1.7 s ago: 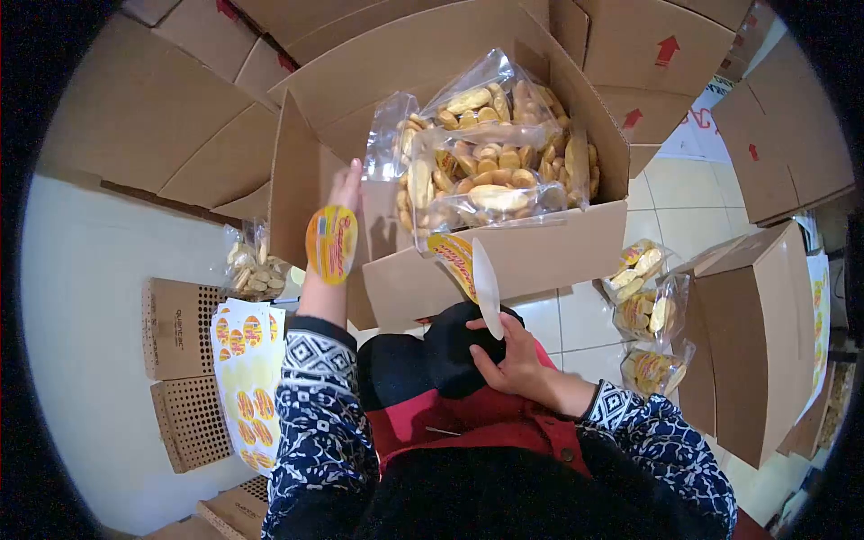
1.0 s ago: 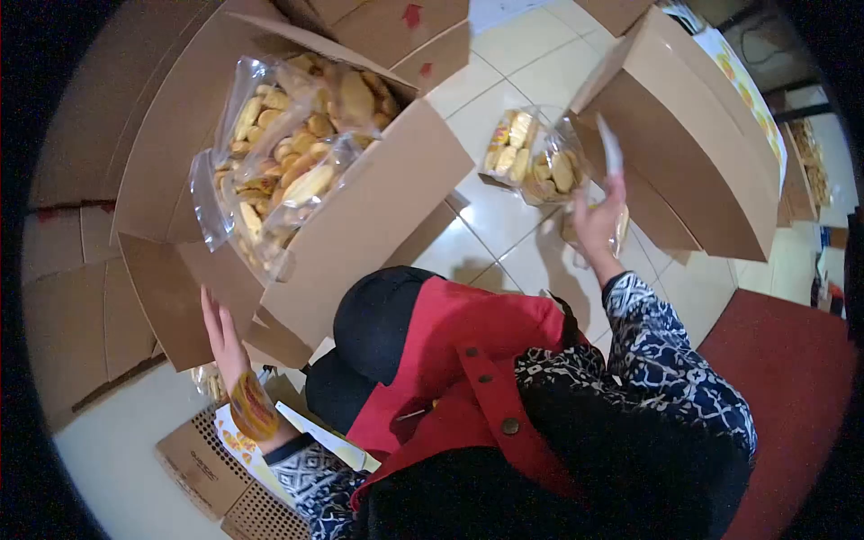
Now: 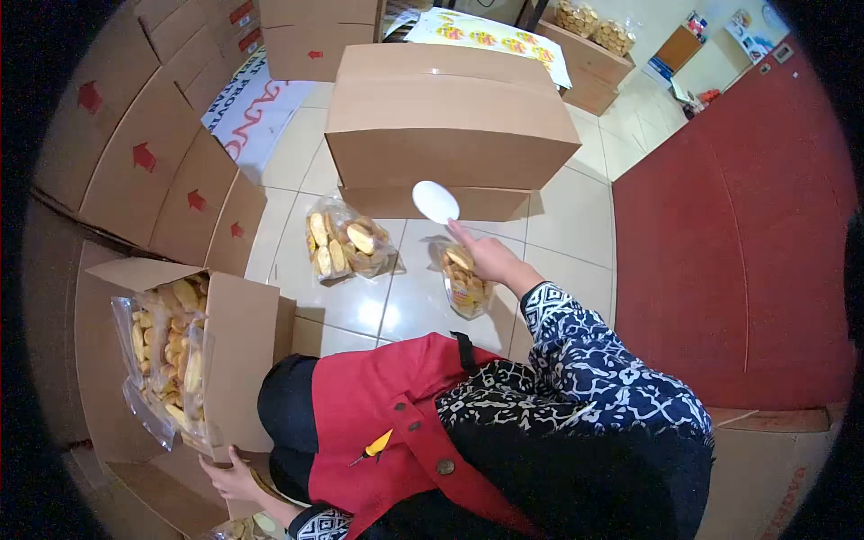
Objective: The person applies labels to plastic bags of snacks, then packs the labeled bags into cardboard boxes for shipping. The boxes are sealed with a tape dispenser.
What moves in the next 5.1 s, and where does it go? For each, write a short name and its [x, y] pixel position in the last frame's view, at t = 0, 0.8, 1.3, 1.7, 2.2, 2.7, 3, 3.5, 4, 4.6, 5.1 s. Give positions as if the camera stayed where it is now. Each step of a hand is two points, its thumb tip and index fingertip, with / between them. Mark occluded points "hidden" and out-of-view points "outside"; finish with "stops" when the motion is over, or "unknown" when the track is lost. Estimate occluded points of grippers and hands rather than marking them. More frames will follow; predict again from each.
clear bag of biscuits: [466, 281] [322, 293] hidden [168, 480] [198, 458] [198, 458] [198, 458] [196, 455] [194, 459] stops
clear bag of biscuits: [366, 244] [366, 244] [366, 244] [366, 244] [366, 244] [410, 211] [403, 220] [79, 436] [163, 436] [163, 429] [163, 429]
clear bag of biscuits: [327, 243] [327, 243] [327, 243] [327, 243] [327, 243] [327, 243] [327, 243] [327, 243] [327, 243] [327, 243] [351, 215]
yellow oval label sticker: [435, 201] [136, 215] [65, 412] hidden [154, 431] [408, 138] [342, 115] hidden [78, 435] [312, 94] [323, 137]
yellow oval label sticker: hidden [279, 259] hidden [123, 500] [162, 386] [278, 232] [354, 166] hidden [105, 451] [289, 131] [320, 153]
yellow oval label sticker: hidden hidden outside outside outside outside outside [247, 515] [231, 511] [258, 527] outside
left hand: [227, 446]/[198, 455] [230, 457]/[206, 464] outside outside outside outside/[286, 539] [248, 532]/[236, 522] [188, 492]/[177, 490] [180, 490]/[177, 492] [194, 492]/[182, 489] [244, 536]/[230, 534]
right hand: [480, 261]/[453, 222] [342, 229]/[202, 198] unknown

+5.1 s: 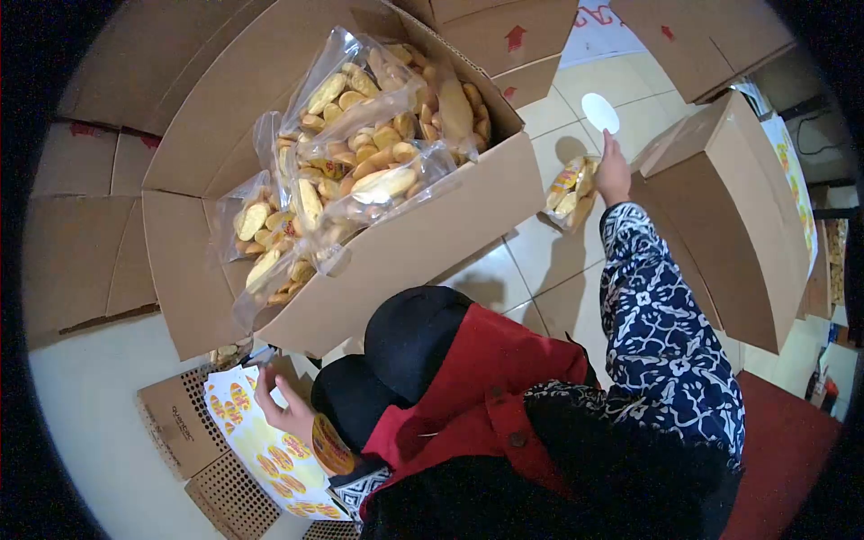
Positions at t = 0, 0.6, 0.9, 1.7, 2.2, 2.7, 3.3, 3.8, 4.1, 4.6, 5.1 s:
clear bag of biscuits: [252, 220] [252, 220] [252, 220] [252, 220] [252, 220] [252, 220] [258, 220] [252, 240] [246, 245] [250, 244] [242, 255]
clear bag of biscuits: [571, 192] [571, 193] [549, 224] [535, 249] [555, 255] [553, 257] outside [225, 180] [240, 172] [263, 175] [252, 161]
yellow oval label sticker: [599, 113] [587, 129] [577, 196] [584, 216] [625, 224] [612, 216] [354, 198] [117, 229] [134, 216] [171, 195] [147, 213]
yellow oval label sticker: [604, 138] [588, 144] hidden hidden hidden hidden hidden [133, 235] [154, 212] [186, 183] [157, 192]
yellow oval label sticker: [332, 444] [340, 453] [331, 458] [334, 484] [337, 482] [328, 478] [256, 267] [270, 310] [267, 310] [277, 302] [240, 345]
left hand: [277, 378]/[262, 369] [282, 387]/[266, 378] [270, 386]/[255, 376] [275, 410]/[265, 396] [289, 403]/[284, 389] [288, 389]/[285, 374] [218, 222]/[199, 216] [227, 249]/[227, 246] [224, 246]/[225, 244] [235, 240]/[234, 239] [189, 267]/[175, 253]
right hand: [604, 160]/[609, 129] [609, 167]/[599, 134] [581, 238]/[590, 216] [522, 255]/[581, 232] [568, 266]/[616, 238] [558, 268]/[606, 237] unknown

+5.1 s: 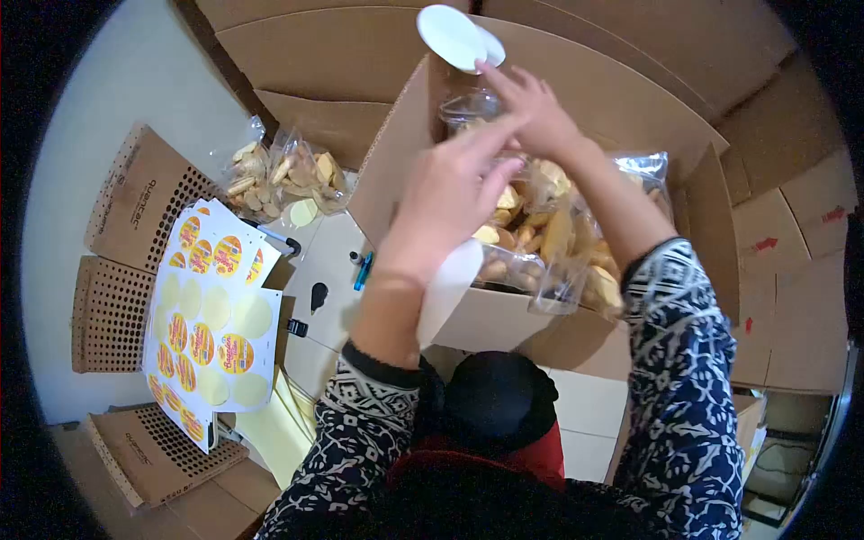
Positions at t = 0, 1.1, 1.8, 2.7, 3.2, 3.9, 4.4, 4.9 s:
large cardboard box: [540, 209] [540, 209] [540, 209] [540, 209] [549, 237] [548, 203] [552, 196] [547, 194]
yellow oval label sticker: [451, 38] [535, 326] [207, 370] [150, 165] [498, 214] [541, 175] [423, 208] [461, 112]
yellow oval label sticker: [489, 47] [553, 509] [299, 325] [219, 139] [536, 213] [619, 171] [499, 154] [535, 117]
yellow oval label sticker: [451, 288] [392, 488] [347, 497] [250, 363] [395, 305] [494, 461] [433, 395] [428, 357]
left hand: [511, 163]/[524, 136] [525, 344]/[514, 297] [321, 383]/[243, 352] [265, 213]/[212, 167] [472, 254]/[505, 185] [531, 271]/[654, 116] [496, 271]/[478, 145] [500, 242]/[504, 110]
right hand: [483, 131]/[476, 67] [583, 501]/[667, 435] [600, 382]/[606, 367] [734, 373]/[751, 357] [676, 368]/[678, 328] [705, 298]/[694, 290] [639, 131]/[611, 74] [534, 211]/[508, 185]

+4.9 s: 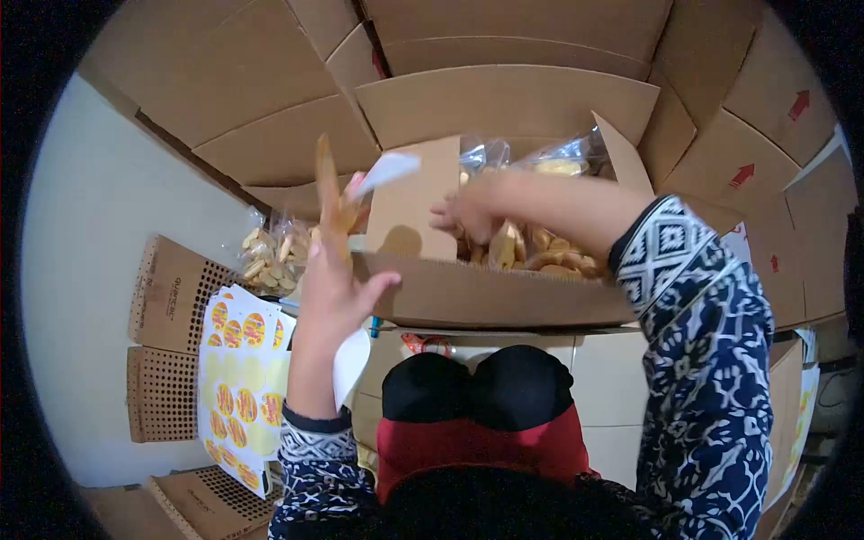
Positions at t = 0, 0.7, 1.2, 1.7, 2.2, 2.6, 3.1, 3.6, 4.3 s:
large cardboard box: [499, 209] [512, 217] [522, 233] [515, 226] [496, 231] [509, 246] [510, 252] [480, 257] [491, 281]
yellow oval label sticker: [328, 196] [396, 157] [353, 177] [332, 231] [440, 252] [424, 276] [456, 276] [456, 198] [451, 185]
yellow oval label sticker: [385, 173] [382, 188] [381, 195] [357, 225] [464, 229] [455, 230] [477, 243] [429, 213] [424, 210]
yellow oval label sticker: [351, 367] [382, 286] [370, 266] [373, 330] [433, 362] [435, 371] [449, 378] [447, 322] [455, 292]
left hand: [401, 273]/[350, 184] [415, 230]/[385, 161] [404, 231]/[349, 183] [398, 276]/[335, 240] [470, 291]/[426, 233] [469, 296]/[433, 240] [468, 299]/[445, 268] [462, 253]/[445, 207] [462, 253]/[446, 194]
right hand: [464, 233]/[436, 219] [568, 220]/[588, 220] [583, 219]/[599, 237] [573, 207]/[581, 216] [528, 75]/[542, 44] [508, 208]/[517, 178] [460, 175]/[478, 151] [472, 174]/[475, 152] [498, 397]/[484, 396]

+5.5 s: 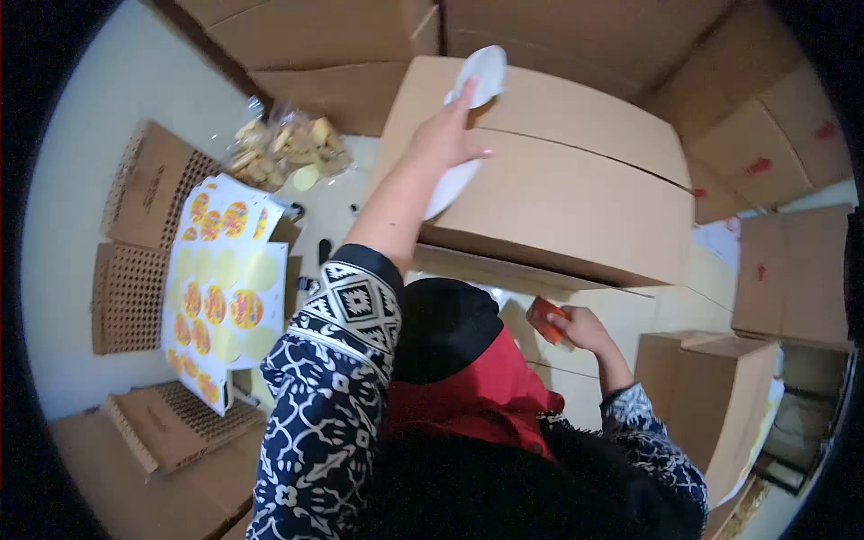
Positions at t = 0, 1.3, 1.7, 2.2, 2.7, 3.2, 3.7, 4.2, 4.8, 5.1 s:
large cardboard box: [540, 169] [520, 179] [526, 192] stops
orange tape dispenser: [548, 321] [613, 112] [620, 134] [629, 168] [619, 159] [618, 164] [502, 126] [485, 129] [498, 123] [501, 123]
yellow oval label sticker: [482, 76] [503, 63] [519, 78] [535, 65] [572, 26] [468, 23] [315, 55] [324, 104] [348, 116] [384, 105]
yellow oval label sticker: hidden [516, 87] [526, 103] [548, 76] [600, 67] [499, 53] [351, 68] [357, 109] [379, 113] [404, 106]
yellow oval label sticker: [452, 188] [455, 141] [443, 163] [458, 169] [518, 143] [437, 131] [315, 135] [321, 157] [341, 191] [332, 196]
left hand: [487, 154]/[469, 77] [503, 145]/[490, 61] [506, 151]/[507, 74] [521, 144]/[521, 64] [617, 124]/[555, 37] [506, 100]/[476, 42] [363, 100]/[325, 61] [367, 133]/[347, 107] [391, 125]/[407, 123] [378, 119]/[377, 111]
right hand: [548, 315]/[560, 323] [613, 97]/[599, 112] [622, 124]/[621, 134] [622, 188]/[632, 157] [612, 180]/[626, 154] [604, 183]/[621, 155] [533, 143]/[532, 122] [517, 140]/[515, 124] [524, 140]/[521, 125] [523, 141]/[522, 123]

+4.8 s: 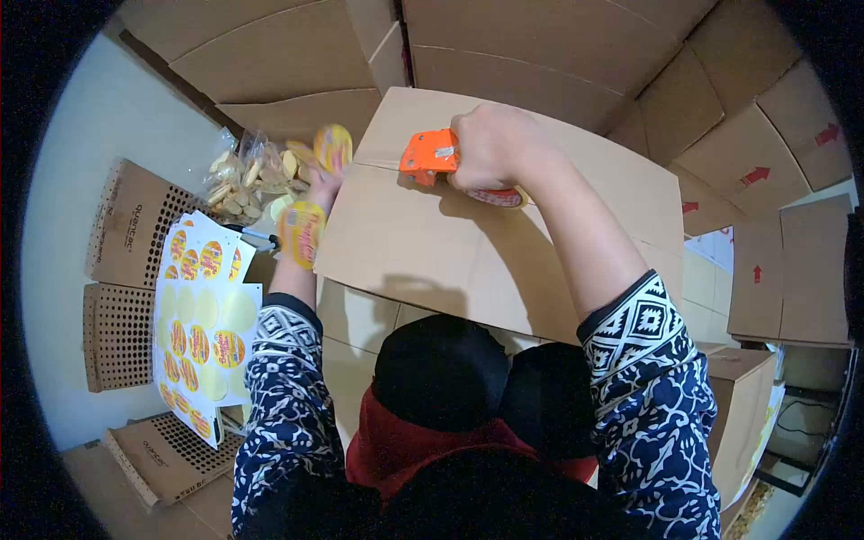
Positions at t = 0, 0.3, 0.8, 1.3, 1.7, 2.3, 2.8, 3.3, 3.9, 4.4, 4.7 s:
large cardboard box: [499, 216] [499, 216] [499, 216] [499, 216] [499, 216] [499, 216] [499, 216] [499, 216] [505, 217] [521, 209] [562, 208]
orange tape dispenser: [443, 159] [446, 158] [484, 165] [710, 257] [682, 260] [666, 276] [625, 360] [561, 399] [550, 403] stops
yellow oval label sticker: [302, 154] [341, 137] [407, 92] [425, 91] [498, 162] [717, 236] [729, 270] [461, 105] [308, 109] [300, 90] [310, 71]
yellow oval label sticker: [333, 147] [356, 139] [408, 123] [444, 125] [515, 170] [719, 257] [709, 286] [479, 142] [340, 118] [337, 103] [352, 82]
yellow oval label sticker: [301, 234] [294, 239] [315, 223] [328, 217] [390, 288] [619, 281] [645, 289] [373, 263] [289, 213] [280, 205] [285, 210]
left hand: [345, 161]/[366, 154] [333, 155]/[335, 143] [395, 195]/[397, 86] [401, 198]/[417, 89] [470, 227]/[484, 157] [683, 269]/[714, 223] [696, 295]/[718, 265] [466, 177]/[456, 164] [335, 128]/[295, 112] [332, 106]/[294, 94] [345, 88]/[320, 87]
right hand: [479, 173]/[477, 153] [477, 174]/[479, 150] [485, 214]/[498, 167] [712, 279]/[718, 248] [672, 284]/[682, 255] [660, 290]/[675, 273] [620, 381]/[631, 368] [556, 402]/[566, 389] [654, 253]/[630, 237] [672, 274]/[652, 261] [718, 323]/[706, 303]

